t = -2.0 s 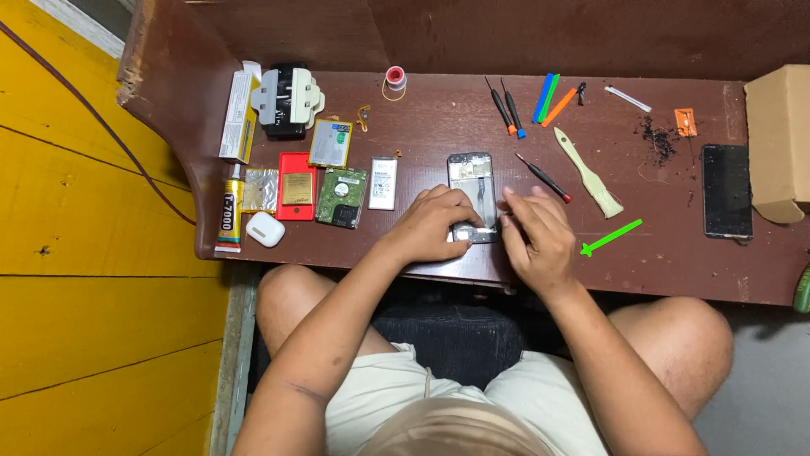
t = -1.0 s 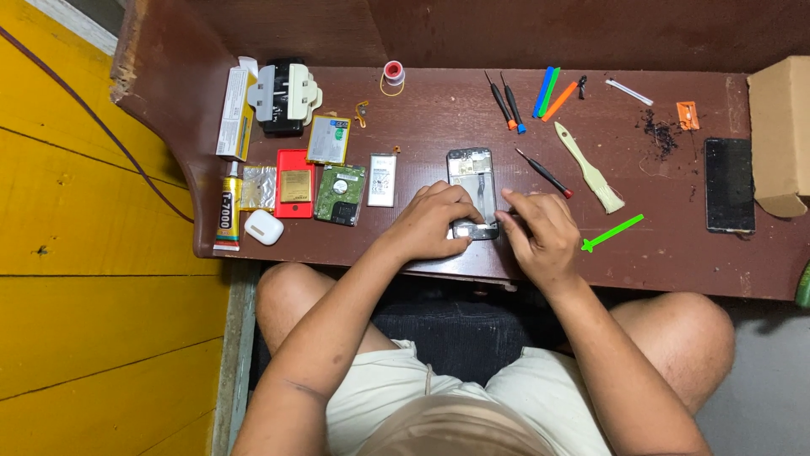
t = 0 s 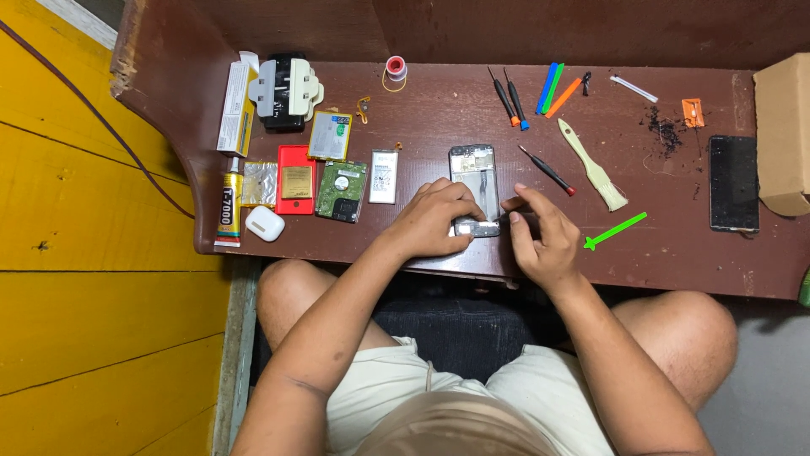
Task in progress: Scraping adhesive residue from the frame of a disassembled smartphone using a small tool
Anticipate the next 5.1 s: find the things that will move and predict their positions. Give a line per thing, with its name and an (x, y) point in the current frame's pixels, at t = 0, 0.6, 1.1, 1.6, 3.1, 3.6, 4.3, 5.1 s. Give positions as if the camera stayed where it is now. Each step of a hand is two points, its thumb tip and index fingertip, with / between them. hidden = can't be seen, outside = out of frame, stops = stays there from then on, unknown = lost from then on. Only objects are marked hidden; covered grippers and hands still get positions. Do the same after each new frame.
right hand: (515, 212)/(516, 186) (503, 214)/(506, 191) (494, 218)/(496, 196) (497, 214)/(503, 191) (484, 214)/(492, 190) (486, 217)/(486, 194) (486, 216)/(490, 198) (493, 216)/(498, 184)

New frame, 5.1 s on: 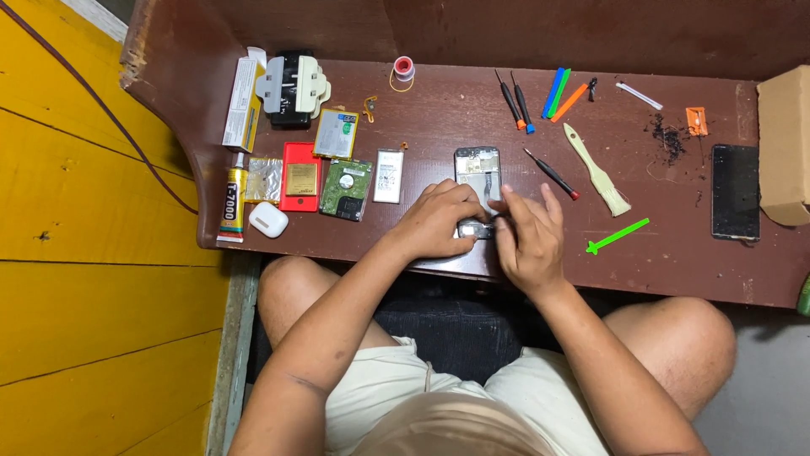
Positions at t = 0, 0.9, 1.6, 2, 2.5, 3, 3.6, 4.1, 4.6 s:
black precision screwdriver with purple cap: hidden (508, 217) (514, 218) (529, 211) (533, 210) (527, 213) (523, 214) (516, 219) (516, 220)
left hand: (472, 243)/(478, 221) (472, 243)/(479, 222) (480, 234)/(481, 223) (480, 221)/(476, 217) (435, 182)/(433, 178) (439, 181)/(438, 175) (488, 224)/(485, 220) (492, 227)/(490, 223) (494, 226)/(491, 223)
right hand: (498, 217)/(504, 185) (491, 220)/(505, 193) (520, 215)/(522, 193) (536, 209)/(542, 188) (540, 206)/(543, 187) (530, 209)/(530, 190) (525, 211)/(527, 191) (519, 215)/(516, 197) (519, 215)/(516, 197)

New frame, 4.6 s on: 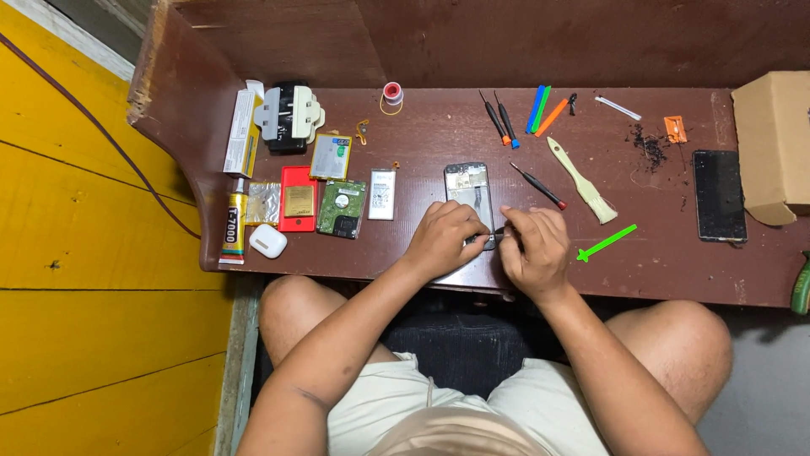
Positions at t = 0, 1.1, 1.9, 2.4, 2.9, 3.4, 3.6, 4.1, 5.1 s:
black precision screwdriver with purple cap: (505, 231) (526, 219) (517, 224) (508, 229) (504, 231) hidden hidden hidden (535, 219)
left hand: (486, 238)/(482, 235) (461, 207)/(460, 209) (428, 194)/(424, 196) (428, 195)/(424, 194) (439, 198)/(434, 197) (475, 243)/(476, 236) (478, 246)/(475, 238) (478, 244)/(477, 239) (485, 240)/(477, 239)
right hand: (508, 226)/(503, 208) (531, 218)/(533, 200) (523, 217)/(523, 198) (509, 226)/(507, 208) (506, 227)/(501, 209) (487, 231)/(480, 218) (488, 233)/(486, 212) (492, 233)/(489, 215) (530, 212)/(540, 192)

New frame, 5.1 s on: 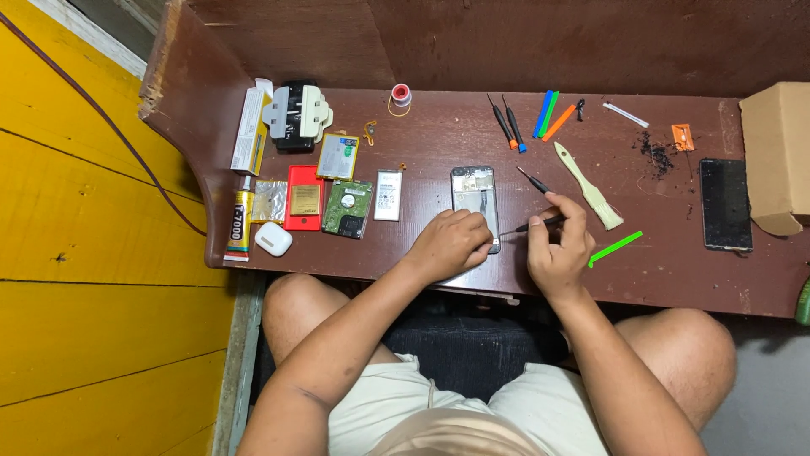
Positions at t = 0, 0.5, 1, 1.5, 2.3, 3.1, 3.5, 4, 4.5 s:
black precision screwdriver with purple cap: (542, 223) (545, 217) (532, 223) (508, 235) (493, 241) (495, 240) (509, 236) (527, 231) (533, 224)
left hand: (490, 244)/(483, 242) (475, 228)/(473, 225) (472, 234)/(472, 230) (475, 246)/(474, 239) (472, 245)/(474, 237) (476, 248)/(477, 239) (476, 246)/(477, 242) (480, 245)/(477, 243) (477, 233)/(478, 235)
right hand: (537, 216)/(548, 197) (552, 207)/(569, 191) (534, 214)/(546, 196) (505, 227)/(512, 212) (484, 245)/(479, 232) (484, 242)/(474, 228) (491, 235)/(490, 220) (526, 230)/(531, 207) (533, 221)/(544, 200)

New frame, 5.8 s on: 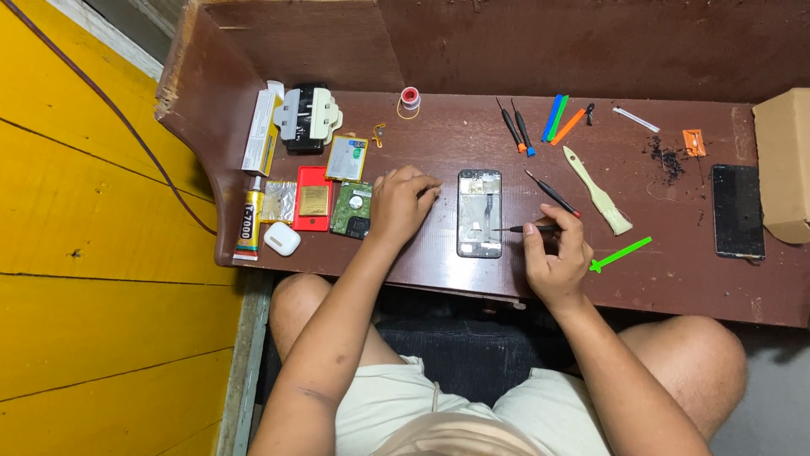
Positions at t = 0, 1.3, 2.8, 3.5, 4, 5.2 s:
left hand: (435, 192)/(438, 187) (441, 204)/(442, 199) (441, 205)/(441, 199) (442, 205)/(442, 199) (474, 247)/(473, 229) (474, 254)/(479, 230)
right hand: (531, 223)/(545, 207) (528, 223)/(540, 209) (525, 223)/(536, 210) (524, 224)/(536, 209) (525, 223)/(538, 208) (518, 232)/(523, 216)

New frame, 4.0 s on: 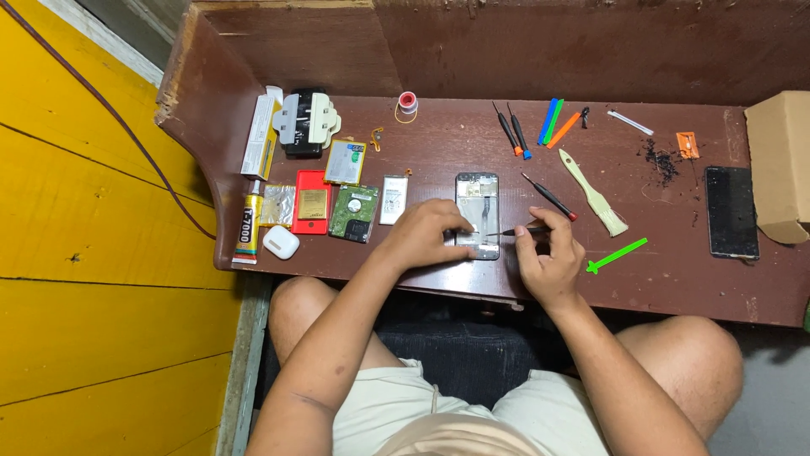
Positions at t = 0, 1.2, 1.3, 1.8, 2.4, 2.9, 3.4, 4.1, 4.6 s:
black precision screwdriver with purple cap: (523, 232) (519, 239) (518, 240) (517, 240) (498, 235) hidden hidden hidden (501, 240)
left hand: (472, 249)/(471, 231) (472, 256)/(477, 232) (472, 257)/(477, 232) (472, 256)/(476, 234) (487, 252)/(480, 244) (489, 248)/(483, 247) (488, 250)/(484, 242) (489, 252)/(491, 239) (487, 251)/(495, 237)
right hand: (522, 225)/(534, 210) (515, 234)/(520, 219) (513, 236)/(515, 221) (511, 238)/(511, 220) (491, 233)/(487, 217) (490, 232)/(498, 210) (490, 233)/(487, 215) (494, 239)/(492, 224) (498, 240)/(496, 221)

